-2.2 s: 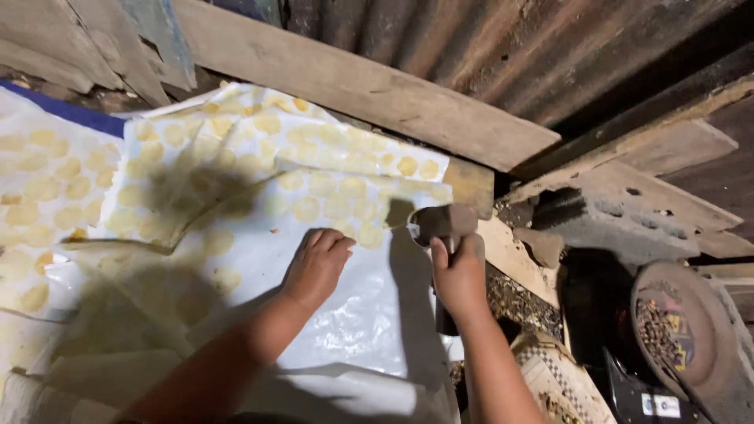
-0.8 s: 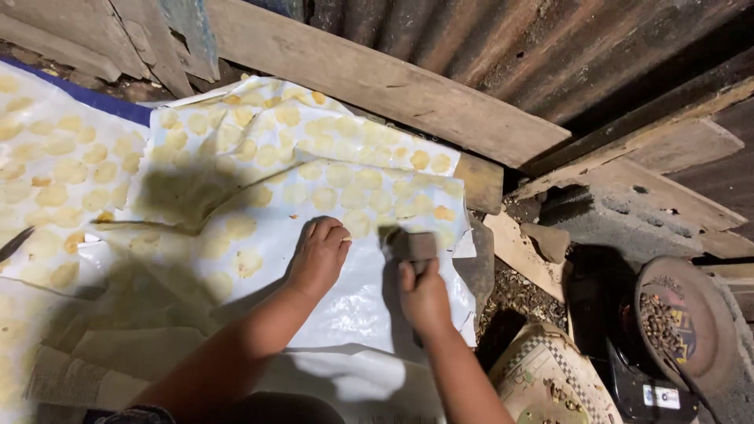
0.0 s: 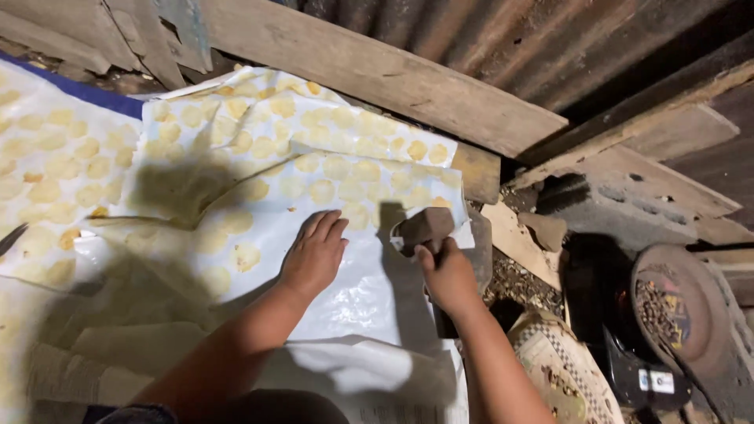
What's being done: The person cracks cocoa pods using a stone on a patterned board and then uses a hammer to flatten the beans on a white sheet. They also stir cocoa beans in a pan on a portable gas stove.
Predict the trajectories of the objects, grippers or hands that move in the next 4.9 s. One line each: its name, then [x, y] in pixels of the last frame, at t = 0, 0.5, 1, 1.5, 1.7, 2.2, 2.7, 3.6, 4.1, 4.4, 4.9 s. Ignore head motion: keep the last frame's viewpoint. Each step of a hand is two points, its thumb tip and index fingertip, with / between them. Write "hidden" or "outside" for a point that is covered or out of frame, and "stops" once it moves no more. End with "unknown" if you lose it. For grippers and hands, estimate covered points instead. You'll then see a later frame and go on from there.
hammer with dark brown handle: [431, 250] [429, 237] [425, 242] [395, 250] [412, 225] [387, 238] [372, 250] [412, 235] [378, 228] [370, 236] [356, 241]
left hand: [349, 241]/[347, 218] [343, 243]/[344, 234] [368, 245]/[366, 239] [340, 237]/[334, 238] [340, 235]/[334, 234] [326, 239]/[333, 233] [323, 250]/[324, 231] [327, 251]/[329, 233] [306, 241]/[308, 227] stops
right hand: [419, 251]/[438, 252] [414, 243]/[434, 246] [410, 246]/[428, 250] [383, 255]/[403, 255] [389, 238]/[413, 238] [376, 244]/[398, 243] [364, 251]/[378, 254] [386, 252]/[395, 252] [357, 246]/[384, 243] [357, 243]/[380, 238] [346, 255]/[366, 253]

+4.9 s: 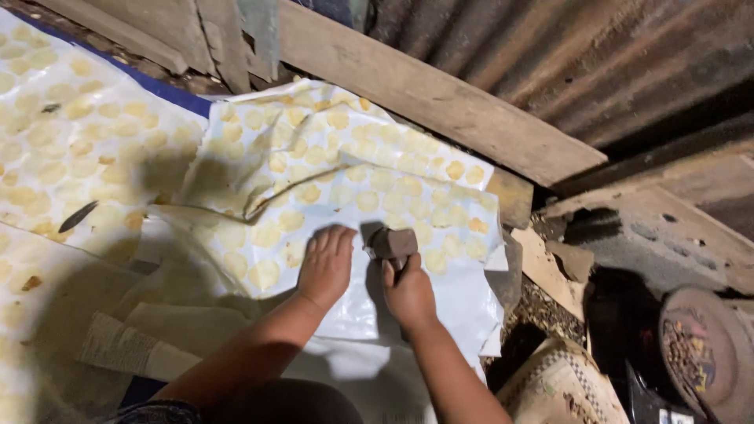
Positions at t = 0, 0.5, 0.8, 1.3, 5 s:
hammer with dark brown handle: [397, 256] [471, 273] [469, 287] stops
left hand: [352, 252]/[356, 234] [354, 267]/[351, 233] [347, 277]/[352, 240] [349, 314]/[362, 300] unknown
right hand: [388, 268]/[405, 268] [455, 274]/[473, 281] [499, 363]/[519, 344] outside unknown

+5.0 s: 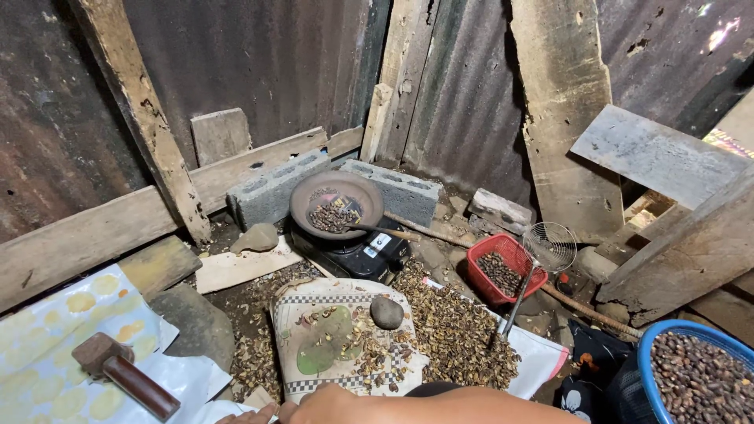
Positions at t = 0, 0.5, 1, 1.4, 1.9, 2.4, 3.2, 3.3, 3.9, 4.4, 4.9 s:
round grey stone: [386, 312] [386, 312] [386, 312] [386, 312] [386, 312] [387, 309] [388, 304] [385, 308] [363, 307] [350, 307] [340, 311]
long wooden-handled spatula: [384, 231] [384, 231] [384, 231] [385, 227] [402, 217] [404, 228] stops
handful of roasted beans: hidden hidden hidden hidden hidden [327, 213] [335, 265] [336, 273] [344, 324] [330, 332] [333, 334]

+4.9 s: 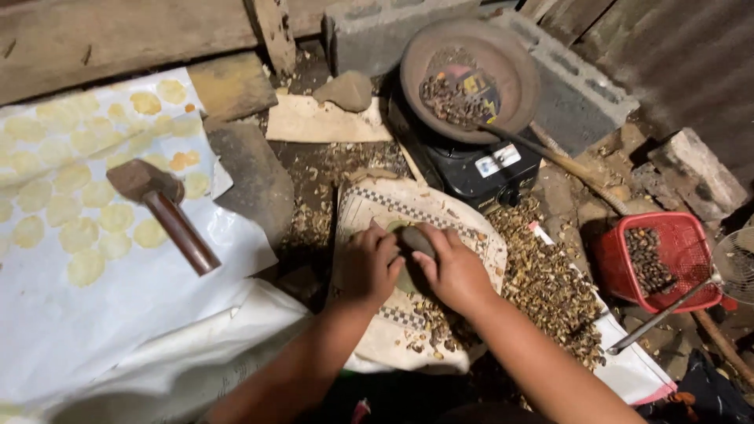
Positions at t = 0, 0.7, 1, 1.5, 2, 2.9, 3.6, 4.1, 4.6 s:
round grey stone: [417, 241] [421, 253] [409, 242] [410, 239] [402, 246] [396, 242] [416, 243] [408, 230] [399, 230]
handful of roasted beans: [398, 255] [400, 260] [398, 260] [394, 261] hidden hidden [399, 263] [384, 273] [384, 273]
left hand: [400, 260]/[394, 243] [404, 257]/[399, 251] [385, 251]/[391, 241] [391, 255]/[391, 244] [383, 256]/[381, 249] [377, 255]/[379, 249] [398, 247]/[393, 240] [380, 249]/[380, 243] [388, 248]/[380, 234]
right hand: [418, 256]/[419, 226] [424, 271]/[426, 248] [409, 259]/[409, 231] [412, 256]/[413, 233] [407, 263]/[403, 237] [401, 260]/[398, 231] [422, 261]/[421, 237] [408, 245]/[414, 223] [401, 246]/[405, 217]

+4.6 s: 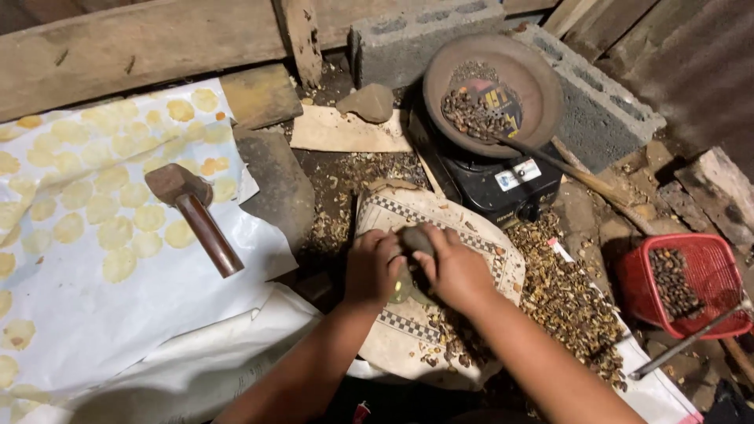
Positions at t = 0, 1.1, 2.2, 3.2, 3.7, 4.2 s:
round grey stone: [417, 240] [388, 241] [458, 244] [418, 236] [466, 249] [474, 248]
handful of roasted beans: [401, 283] [401, 283] [401, 283] [401, 283] [401, 283] [455, 289]
left hand: [405, 258]/[397, 244] [380, 259]/[368, 229] [416, 288]/[418, 280] [395, 247]/[397, 242] [398, 274]/[408, 269] [429, 281]/[427, 281]
right hand: [418, 256]/[423, 228] [394, 259]/[392, 231] [454, 256]/[462, 233] [427, 256]/[418, 226] [473, 280]/[464, 251] [453, 296]/[450, 286]

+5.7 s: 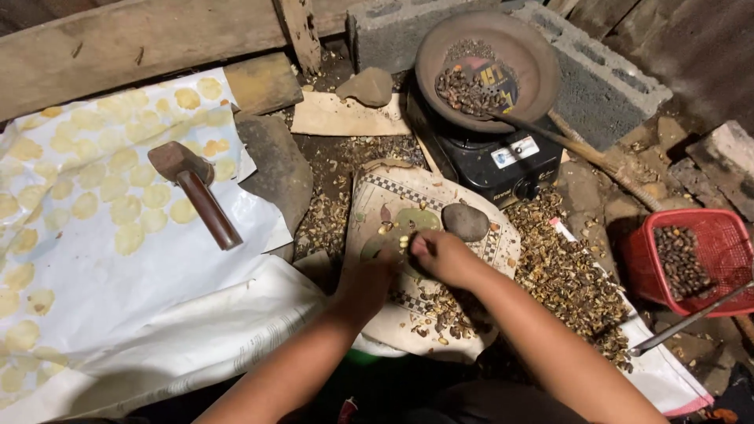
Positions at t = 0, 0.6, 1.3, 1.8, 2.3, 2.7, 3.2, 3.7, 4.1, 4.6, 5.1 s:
handful of roasted beans: [403, 244] [405, 254] [396, 245] [364, 258] [341, 246] [346, 242] [353, 238] [353, 252] [386, 255] [177, 212] hidden
left hand: [390, 269]/[387, 282] [387, 257]/[383, 258] [387, 238]/[400, 238] [356, 229]/[365, 236] [344, 229]/[340, 239] [380, 252]/[377, 253] [349, 219]/[356, 226] [360, 253]/[363, 244] [388, 235]/[396, 239] [219, 185]/[237, 188] [71, 243]/[70, 229]
right hand: [418, 258]/[419, 257] [424, 243]/[429, 242] [410, 251]/[397, 248] [411, 260]/[409, 252] [394, 239]/[382, 234] [415, 238]/[418, 239] [408, 272]/[409, 263] [391, 256]/[387, 249] [450, 248]/[449, 242] [374, 186]/[374, 179] [178, 191]/[209, 174]

